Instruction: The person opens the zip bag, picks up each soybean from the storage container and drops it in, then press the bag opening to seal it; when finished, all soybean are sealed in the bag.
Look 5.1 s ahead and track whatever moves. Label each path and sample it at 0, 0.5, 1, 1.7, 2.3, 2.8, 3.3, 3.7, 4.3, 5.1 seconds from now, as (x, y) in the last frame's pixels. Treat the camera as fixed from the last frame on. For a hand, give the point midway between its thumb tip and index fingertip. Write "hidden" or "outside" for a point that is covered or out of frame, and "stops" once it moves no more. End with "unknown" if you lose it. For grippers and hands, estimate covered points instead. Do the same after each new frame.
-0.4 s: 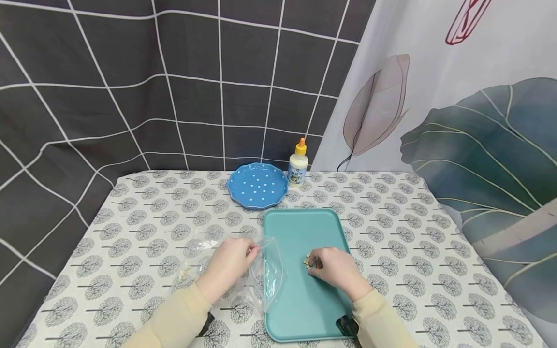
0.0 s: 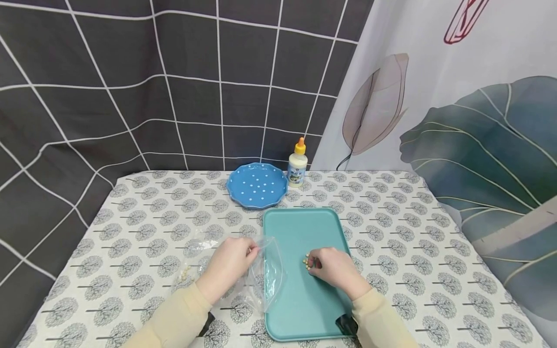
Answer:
soybean: hidden (307, 268) (307, 268) (299, 265) (281, 268) hidden hidden hidden hidden hidden
right hand: (313, 272) (312, 270) (312, 270) (303, 267) (284, 270) (290, 269) (303, 265) (306, 265) stops

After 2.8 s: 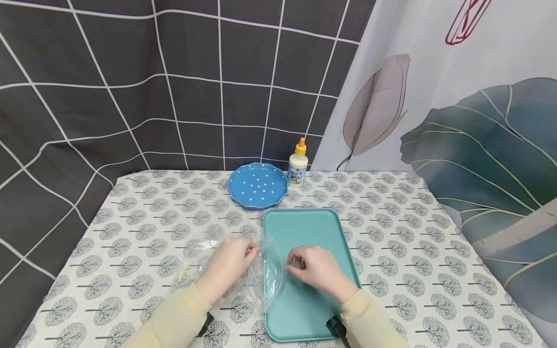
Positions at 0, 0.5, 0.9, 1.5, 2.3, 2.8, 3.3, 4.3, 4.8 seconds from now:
soybean: hidden hidden hidden (304, 266) (304, 267) (300, 267) (291, 264) (283, 267) hidden
right hand: (290, 269) (303, 265) (306, 265) (308, 269) (307, 270) (305, 268) (294, 268) (286, 270) (305, 265)

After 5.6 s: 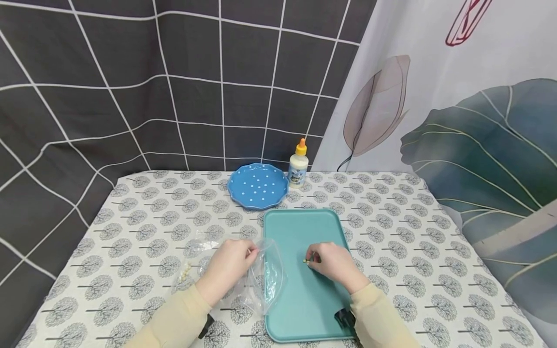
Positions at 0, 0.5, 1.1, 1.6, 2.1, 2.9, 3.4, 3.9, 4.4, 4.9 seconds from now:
soybean: hidden hidden (308, 263) (309, 263) (300, 263) (282, 271) hidden hidden hidden hidden
right hand: (311, 264) (311, 264) (312, 265) (313, 265) (306, 265) (286, 274) (288, 270) (300, 265) (307, 264) (310, 265)

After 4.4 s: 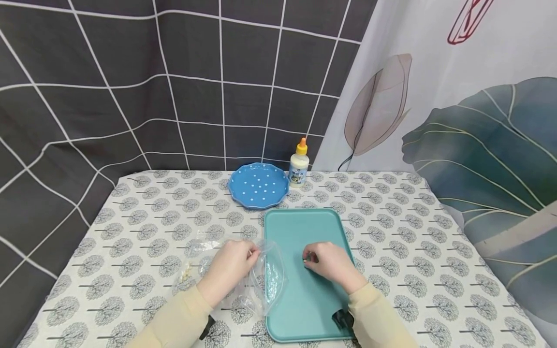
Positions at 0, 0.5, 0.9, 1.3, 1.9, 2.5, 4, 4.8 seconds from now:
soybean: hidden (306, 263) (306, 262) (303, 261) (287, 266) (280, 271) hidden hidden
right hand: (308, 264) (311, 265) (311, 265) (308, 263) (291, 269) (283, 273) (307, 262) (308, 265)

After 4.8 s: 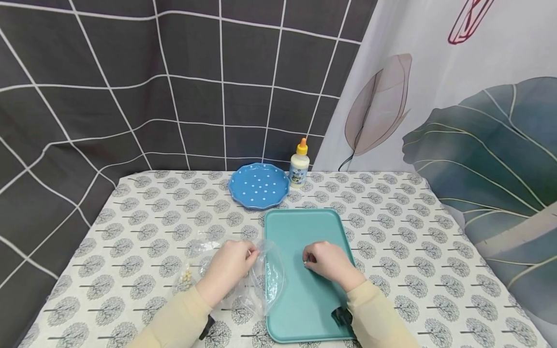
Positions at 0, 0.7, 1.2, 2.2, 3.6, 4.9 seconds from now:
soybean: (305, 263) (303, 264) (290, 267) hidden hidden hidden
right hand: (309, 265) (307, 265) (294, 270) (295, 265) (313, 255) (306, 260)

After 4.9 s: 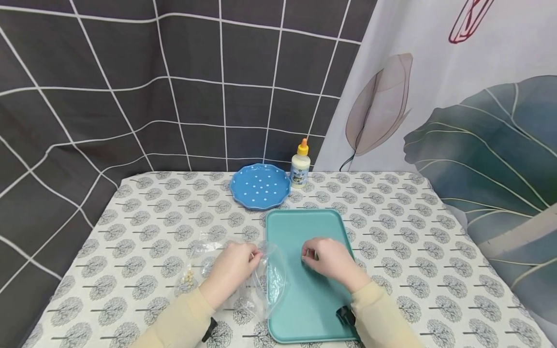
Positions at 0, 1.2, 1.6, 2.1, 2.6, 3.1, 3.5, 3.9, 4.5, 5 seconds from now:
soybean: hidden hidden hidden (310, 255) (308, 256) (309, 255) (303, 259) (288, 270) (281, 273) hidden
right hand: (307, 260) (295, 268) (306, 261) (315, 255) (312, 257) (313, 258) (308, 261) (292, 274) (284, 277) (284, 282)

